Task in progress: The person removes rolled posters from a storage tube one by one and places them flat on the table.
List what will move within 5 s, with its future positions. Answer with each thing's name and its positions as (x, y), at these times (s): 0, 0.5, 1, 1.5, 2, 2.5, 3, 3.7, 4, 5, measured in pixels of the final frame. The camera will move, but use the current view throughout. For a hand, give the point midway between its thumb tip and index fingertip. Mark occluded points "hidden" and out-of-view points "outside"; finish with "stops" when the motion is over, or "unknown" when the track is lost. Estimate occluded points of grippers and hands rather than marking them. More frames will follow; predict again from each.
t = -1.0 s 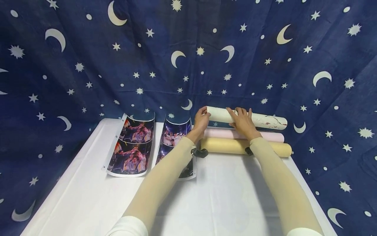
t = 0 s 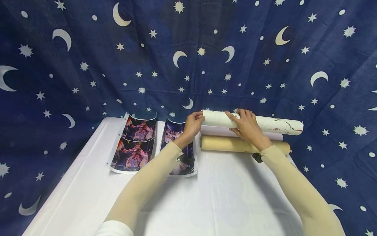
white floral-patterned tube: (252, 123) (254, 132) (252, 144) (247, 152) (241, 158) (235, 161) stops
left hand: (205, 115) (205, 121) (204, 135) (196, 143) (192, 152) (188, 156) (188, 155) (187, 154) (187, 155) (185, 153)
right hand: (229, 121) (229, 129) (227, 140) (222, 150) (217, 158) (213, 161) (210, 161) (205, 160) stops

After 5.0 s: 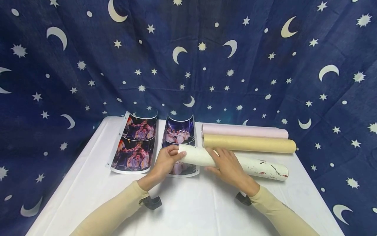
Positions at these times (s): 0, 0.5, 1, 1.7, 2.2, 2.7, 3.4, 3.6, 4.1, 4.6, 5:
white floral-patterned tube: (235, 163) (234, 163) (235, 161) (240, 160) (245, 161) (249, 162) (254, 162) (254, 161) (256, 162) stops
World Champions poster: (181, 153) (178, 152) (176, 152) (174, 150) (171, 148) (169, 148) (166, 146) (167, 147) (163, 147) (157, 143) (154, 138)
left hand: (186, 153) (181, 152) (176, 151) (166, 147) (155, 144) (147, 141) (134, 139) (132, 139) (126, 139) (114, 138) (110, 137)
right hand: (207, 159) (208, 158) (209, 157) (213, 157) (217, 157) (220, 157) (225, 158) (226, 157) (228, 158) stops

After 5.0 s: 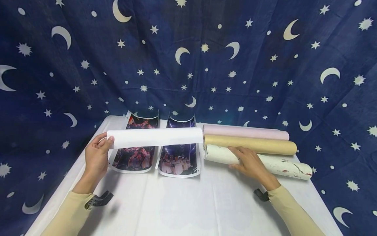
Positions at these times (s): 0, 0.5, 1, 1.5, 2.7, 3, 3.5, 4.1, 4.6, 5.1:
World Champions poster: (156, 138) (156, 137) (158, 139) (175, 140) (196, 145) (203, 160) (197, 156) (203, 148) (193, 142) (193, 140)
left hand: (112, 136) (113, 136) (116, 137) (132, 133) (169, 129) (169, 129) (163, 128) (177, 132) (185, 140) (176, 138)
right hand: (231, 158) (228, 157) (229, 154) (236, 138) (219, 155) (222, 158) (224, 155) (222, 151) (216, 150) (216, 150)

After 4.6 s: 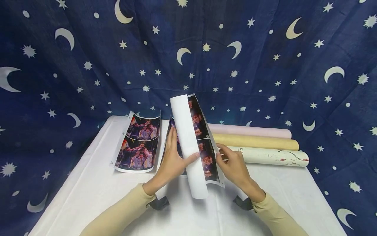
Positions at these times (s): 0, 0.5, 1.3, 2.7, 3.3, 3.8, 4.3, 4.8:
World Champions poster: (194, 142) (194, 140) (194, 141) (195, 144) (174, 120) (169, 114) (179, 120) (189, 125)
left hand: (187, 140) (177, 138) (171, 137) (167, 141) (149, 129) (150, 130) (159, 134) (139, 129)
right hand: (217, 150) (218, 150) (224, 147) (228, 147) (239, 139) (209, 148) (214, 143) (230, 144)

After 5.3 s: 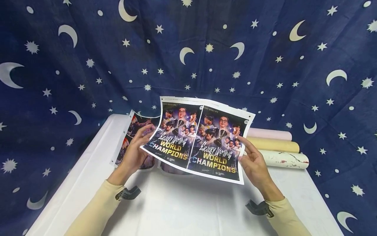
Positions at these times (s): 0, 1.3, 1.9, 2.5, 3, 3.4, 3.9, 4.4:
World Champions poster: (196, 136) (227, 154) (237, 166) (251, 181) stops
left hand: (150, 132) (184, 148) (199, 162) (217, 178) (223, 183) stops
right hand: (240, 147) (267, 157) (275, 169) (288, 181) (287, 184) (286, 183) (288, 183) (286, 170)

